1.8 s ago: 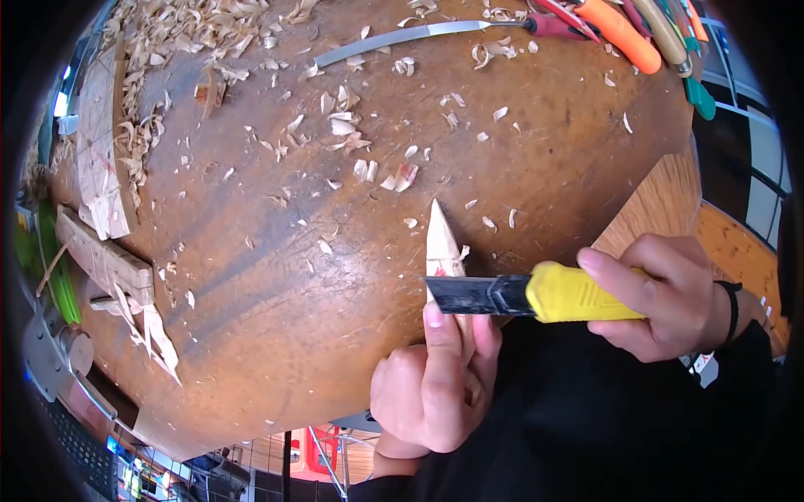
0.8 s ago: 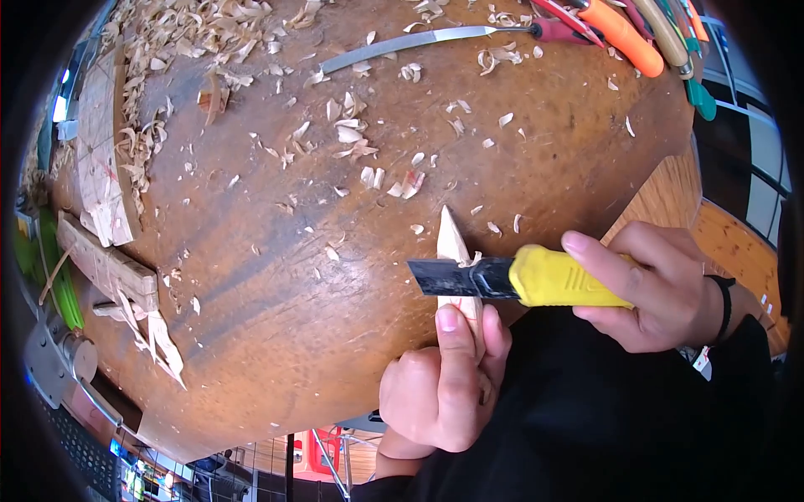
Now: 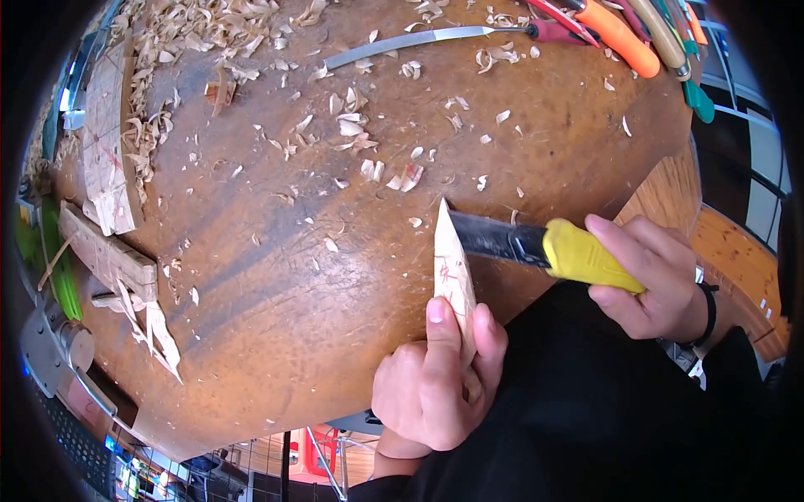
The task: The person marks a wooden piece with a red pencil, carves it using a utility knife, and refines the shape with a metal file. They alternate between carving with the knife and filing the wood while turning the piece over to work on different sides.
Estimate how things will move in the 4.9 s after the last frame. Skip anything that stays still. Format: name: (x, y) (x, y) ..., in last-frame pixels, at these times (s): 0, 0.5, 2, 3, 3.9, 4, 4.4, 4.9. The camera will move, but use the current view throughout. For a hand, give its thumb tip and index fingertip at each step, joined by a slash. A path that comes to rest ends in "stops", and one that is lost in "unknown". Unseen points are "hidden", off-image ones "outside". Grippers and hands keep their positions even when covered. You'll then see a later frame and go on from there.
yellow utility knife: (560, 248) (545, 276) (512, 272) (541, 298) (524, 232) (519, 223) (506, 217) (500, 240)
pointed wooden piece with red marks: (456, 296) (459, 298) (443, 296) (441, 312) (434, 302) (449, 299) (422, 273) (378, 285)
left hand: (478, 304)/(431, 297) (480, 313)/(429, 297) (474, 310)/(419, 302) (464, 318)/(416, 310) (439, 333)/(413, 314) (434, 335)/(417, 323) (413, 331)/(368, 330) (402, 333)/(379, 348)
right hand: (584, 292)/(587, 216) (579, 308)/(570, 239) (555, 306)/(551, 239) (569, 330)/(571, 266) (553, 284)/(569, 206) (552, 283)/(571, 200) (540, 278)/(563, 193) (536, 289)/(559, 210)

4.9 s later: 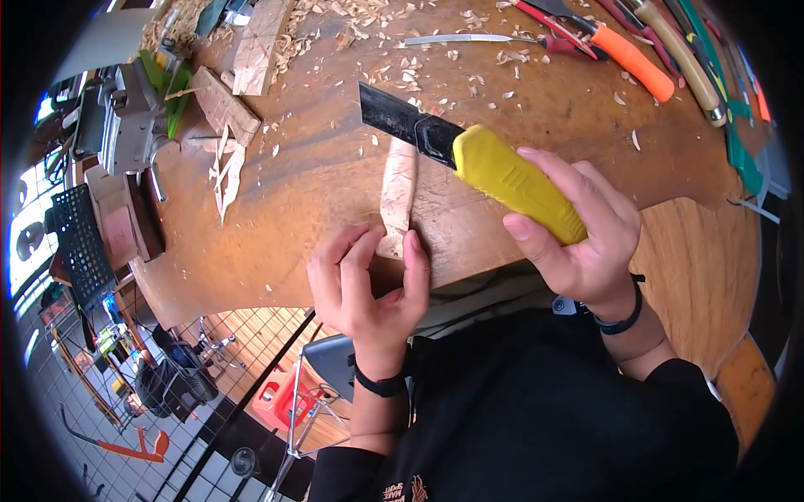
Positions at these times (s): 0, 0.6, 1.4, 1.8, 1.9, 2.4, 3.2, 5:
yellow utility knife: (477, 158) (475, 163) (468, 171) (464, 176) (463, 176) (462, 179) hidden (459, 181)
pointed wooden piece with red marks: (398, 186) (393, 184) (382, 194) (376, 198) (374, 198) (375, 199) (376, 195) hidden
left hand: (402, 234)/(378, 230) (403, 237)/(369, 226) (397, 238)/(372, 237) (398, 237)/(367, 244) (398, 237)/(367, 244) (398, 234)/(366, 241) (392, 231)/(368, 236) unknown
right hand: (503, 216)/(525, 150) (496, 219)/(517, 151) (496, 227)/(517, 158) stops

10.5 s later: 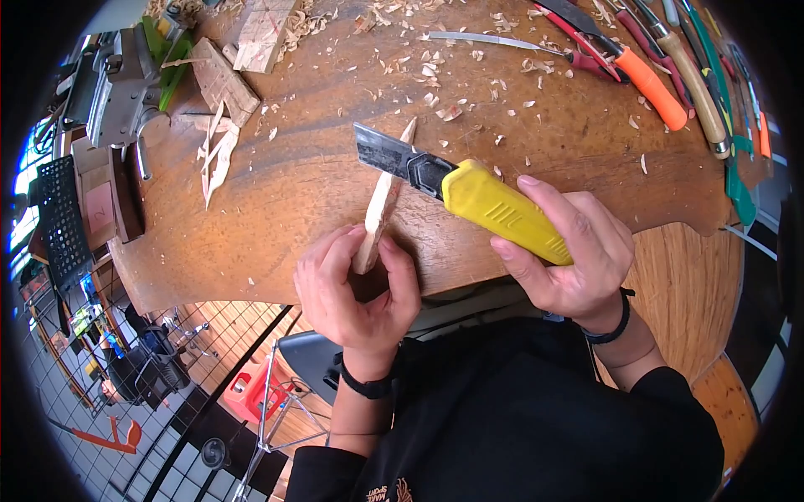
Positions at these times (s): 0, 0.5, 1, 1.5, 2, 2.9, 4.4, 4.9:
yellow utility knife: (466, 190) (465, 189) (465, 188) (464, 188) (464, 187) (465, 185) (562, 146) (535, 139)
pointed wooden piece with red marks: (383, 198) (376, 198) (365, 206) (362, 209) (362, 214) (360, 218) (413, 225) (409, 207)
left hand: (379, 238)/(358, 227) (378, 236)/(359, 238) (381, 235)/(362, 252) (384, 234)/(365, 256) (381, 232)/(366, 261) (378, 236)/(365, 269) (443, 231)/(415, 264) (419, 229)/(389, 258)

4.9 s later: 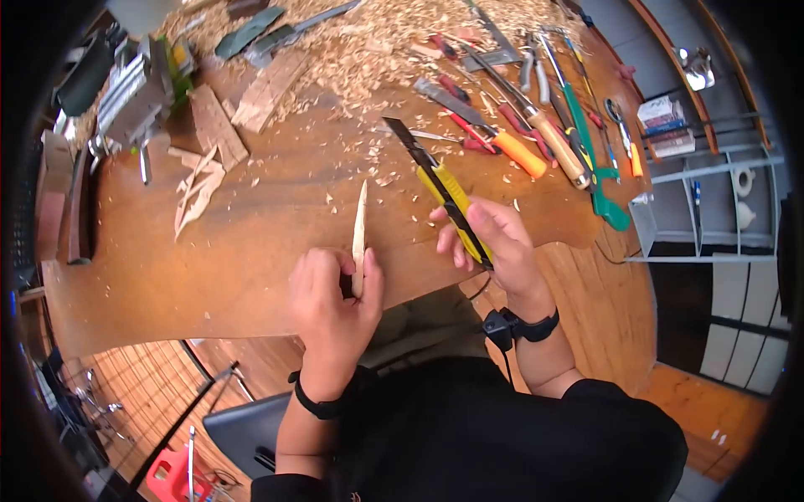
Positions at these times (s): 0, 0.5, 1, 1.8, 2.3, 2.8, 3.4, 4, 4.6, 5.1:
yellow utility knife: (440, 188) (426, 235) (441, 233) (466, 233) (429, 179) (422, 177) (415, 181) (431, 185) (438, 181) (430, 183)
pointed wooden piece with red marks: (359, 238) (357, 226) (363, 220) (343, 228) (354, 200) (355, 214) (365, 217) (357, 216) stops
left hand: (365, 255)/(345, 275) (358, 251)/(342, 239) (361, 255)/(340, 221) (349, 247)/(330, 226) (355, 225)/(364, 215) (355, 237)/(362, 221) (361, 244)/(366, 225) (355, 239)/(365, 229) (346, 239)/(356, 228) (348, 240)/(356, 226)
right hand: (475, 203)/(435, 216) (447, 252)/(438, 248) (443, 250)/(455, 251) (466, 265)/(471, 271) (443, 202)/(412, 216) (436, 213)/(409, 223) (426, 216)/(403, 224) (441, 210)/(412, 225) (451, 203)/(415, 215) (442, 211)/(413, 219)

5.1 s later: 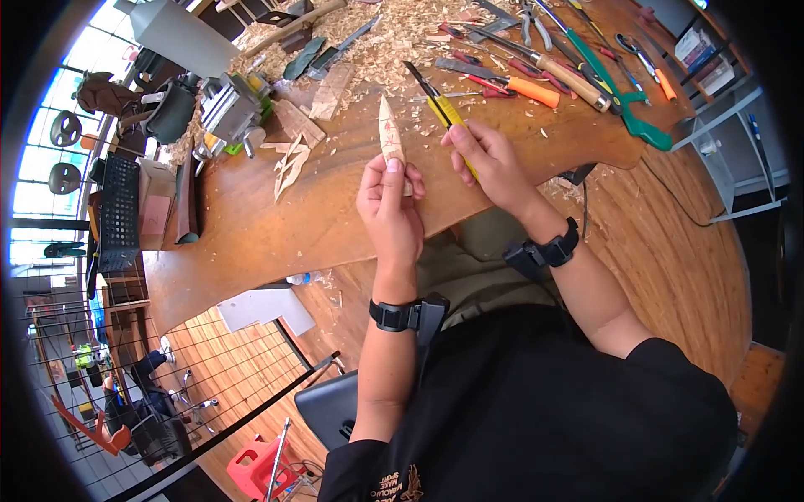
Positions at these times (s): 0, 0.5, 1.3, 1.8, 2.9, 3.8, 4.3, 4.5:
yellow utility knife: (443, 114) (441, 116) (440, 118) (436, 112) (430, 108) (441, 113) (451, 158) (454, 165)
right hand: (454, 128)/(444, 147) (449, 132)/(445, 151) (446, 136)/(441, 151) (444, 131)/(437, 147) (430, 120)/(430, 137) (445, 128)/(438, 146) (457, 180)/(467, 158) (461, 186)/(468, 160)

